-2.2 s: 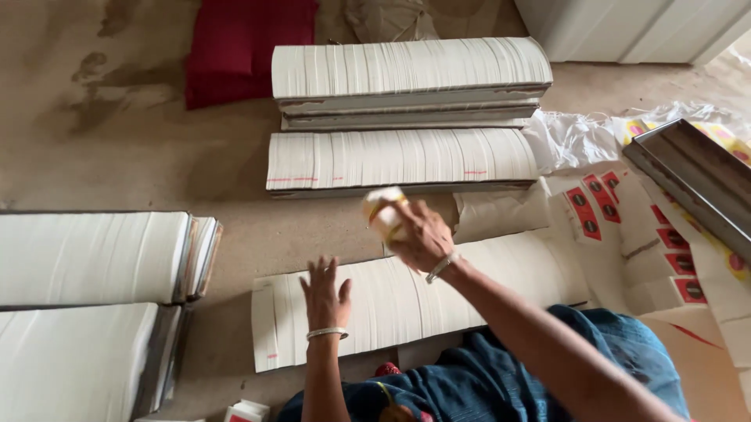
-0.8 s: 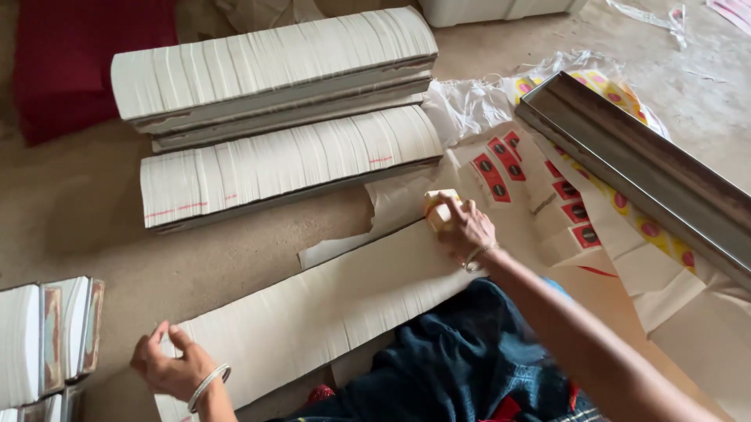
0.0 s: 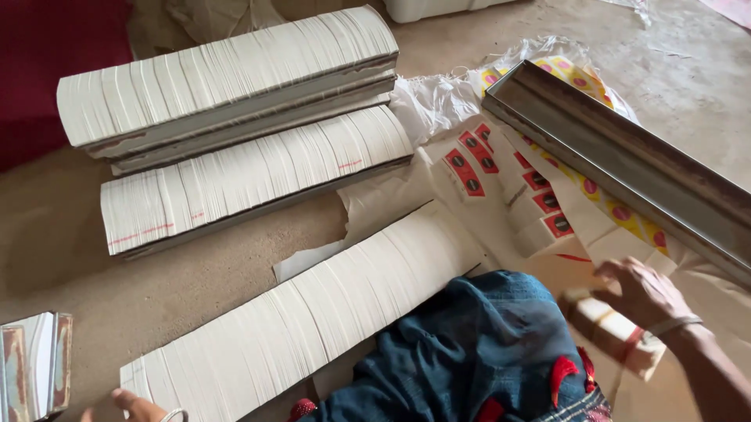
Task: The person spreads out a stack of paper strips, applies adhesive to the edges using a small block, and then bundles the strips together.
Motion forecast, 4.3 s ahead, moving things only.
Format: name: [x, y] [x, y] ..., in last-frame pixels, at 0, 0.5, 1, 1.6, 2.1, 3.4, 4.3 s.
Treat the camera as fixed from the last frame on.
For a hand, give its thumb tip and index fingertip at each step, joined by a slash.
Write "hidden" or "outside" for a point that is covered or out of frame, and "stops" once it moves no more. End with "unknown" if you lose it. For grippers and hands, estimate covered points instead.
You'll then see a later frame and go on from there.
small rubber-banded block: [613, 333] [635, 369] stops
long metal tray of white paper strips: [305, 322] [306, 318] [302, 299] [313, 298] [306, 300] [334, 309] [334, 309]
left hand: [112, 390]/[88, 404] [84, 417]/outside outside outside outside [116, 374]/[121, 356] [138, 363]/[150, 351]
right hand: [587, 293]/[590, 271] [458, 203]/[459, 212] [476, 196]/[462, 204] [483, 202]/[466, 198] [477, 205]/[463, 202] [368, 267]/[367, 237] [367, 270]/[365, 240]

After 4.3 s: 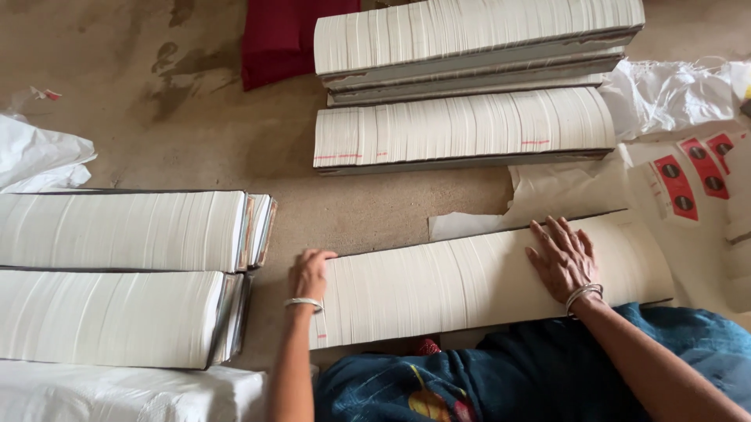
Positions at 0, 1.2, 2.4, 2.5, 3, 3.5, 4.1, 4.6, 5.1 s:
small stack of red printed paper strips: [676, 188] [676, 188] [676, 188] [676, 188] [676, 188] [676, 188] [676, 188] [664, 183] [651, 179]
left hand: [318, 260]/[327, 254] [517, 280]/[483, 221] [527, 287]/[537, 256] [531, 282]/[541, 251] [598, 227]/[595, 212] [606, 228]/[601, 212] [606, 252]/[613, 229] [643, 287]/[646, 264] [599, 262]/[598, 249]
right hand: [529, 251]/[536, 221] [428, 293]/[425, 262] [634, 257]/[648, 241] [629, 264]/[638, 246] [644, 262]/[646, 246] [643, 262]/[646, 250] [639, 264]/[641, 252] [674, 191]/[683, 182] [638, 190]/[679, 172]

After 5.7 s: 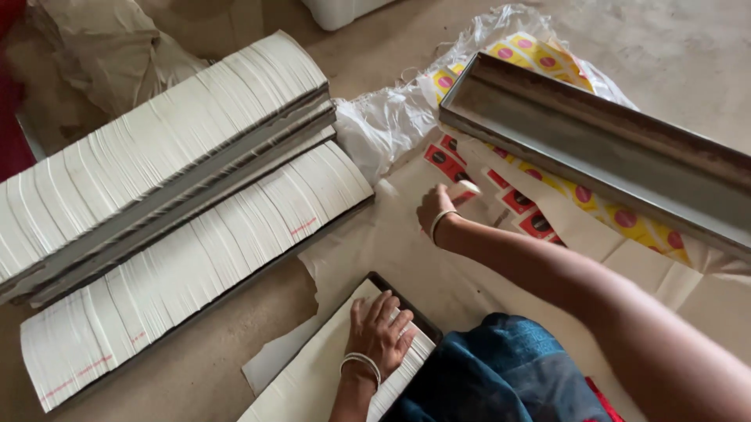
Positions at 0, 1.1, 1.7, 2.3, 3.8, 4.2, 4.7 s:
small rubber-banded block: [684, 405] [684, 405] [684, 405] [684, 405] [660, 372] [494, 248] [395, 284]
small stack of red printed paper strips: [460, 195] [453, 247] [392, 300] [399, 297] hidden hidden hidden
left hand: [414, 331]/[407, 313] [413, 327]/[408, 311] [404, 334]/[402, 312] [394, 319]/[397, 292] [440, 399]/[448, 371] outside outside
right hand: [438, 225]/[436, 213] [442, 242]/[455, 233] [379, 291]/[391, 285] [412, 324]/[426, 307] [677, 416]/[691, 369] [602, 364]/[590, 251] [393, 343]/[381, 303]

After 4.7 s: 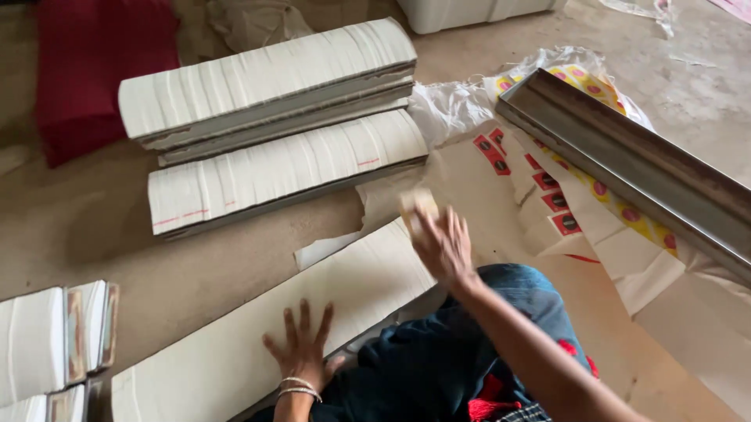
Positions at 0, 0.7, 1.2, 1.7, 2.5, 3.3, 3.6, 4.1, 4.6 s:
small rubber-banded block: [422, 220] [405, 251] [355, 296] [333, 275] [253, 361] [176, 375] [165, 400] [71, 419] outside
left hand: [341, 363]/[328, 307] [342, 367]/[325, 311] [336, 354]/[326, 309] [296, 323]/[290, 310] outside outside outside outside outside
right hand: [417, 245]/[417, 209] [406, 262]/[408, 228] [358, 304]/[345, 277] [336, 311]/[334, 284] [268, 367]/[225, 372] [208, 395]/[152, 382] [194, 411]/[131, 410] outside outside

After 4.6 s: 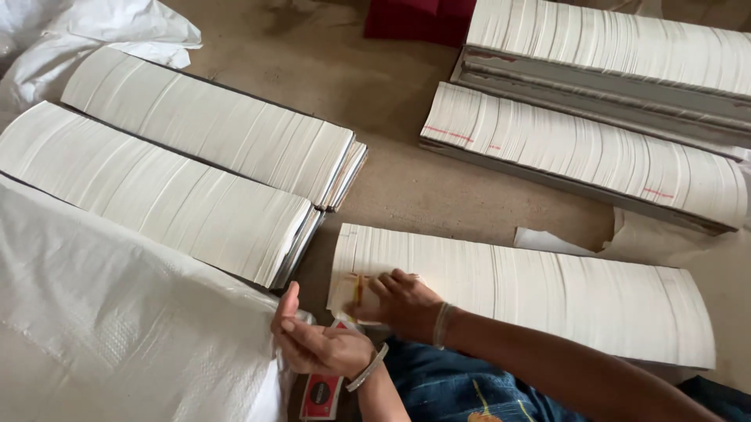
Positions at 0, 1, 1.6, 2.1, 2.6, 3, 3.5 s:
small rubber-banded block: [357, 295] [385, 231] [519, 255] [588, 233] [620, 258] [750, 273] [746, 302]
left hand: [281, 321]/[291, 288] [379, 268]/[350, 257] [413, 289]/[388, 257] [440, 303]/[412, 256] [425, 297]/[401, 255] [368, 260]/[335, 256] [341, 267]/[315, 272]
right hand: [370, 309]/[336, 297] [385, 243]/[374, 206] [518, 267]/[520, 230] [563, 260]/[572, 229] [607, 286]/[623, 251] [711, 284]/outside [720, 323]/outside

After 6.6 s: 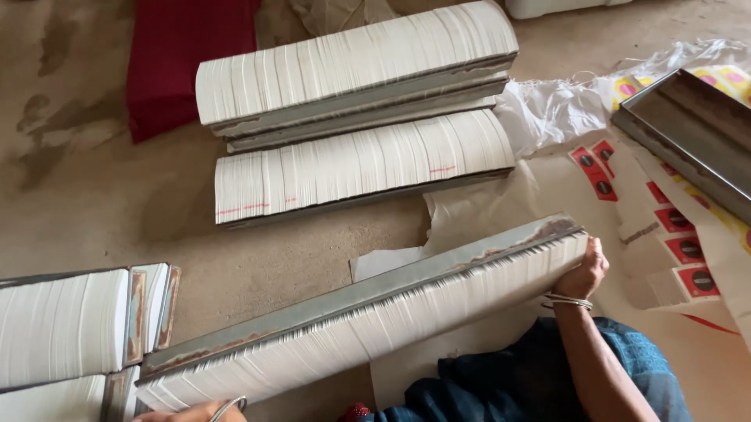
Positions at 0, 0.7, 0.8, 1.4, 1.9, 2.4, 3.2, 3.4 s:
long metal tray of white paper strips: [370, 319] [364, 313] [362, 308] [362, 346] [395, 417] stops
left hand: [191, 394]/[148, 414] [159, 390]/[162, 393] [155, 389]/[164, 387] [333, 319]/[303, 303] [371, 328]/[356, 296] [241, 354]/[223, 339] [226, 356]/[232, 340] [212, 376]/[209, 356]
right hand: [596, 244]/[582, 246] [578, 245]/[563, 230] [575, 242]/[559, 232] [518, 243]/[530, 249] [420, 307]/[424, 269] [422, 307]/[426, 270] [439, 312]/[440, 275] [501, 283]/[536, 246]

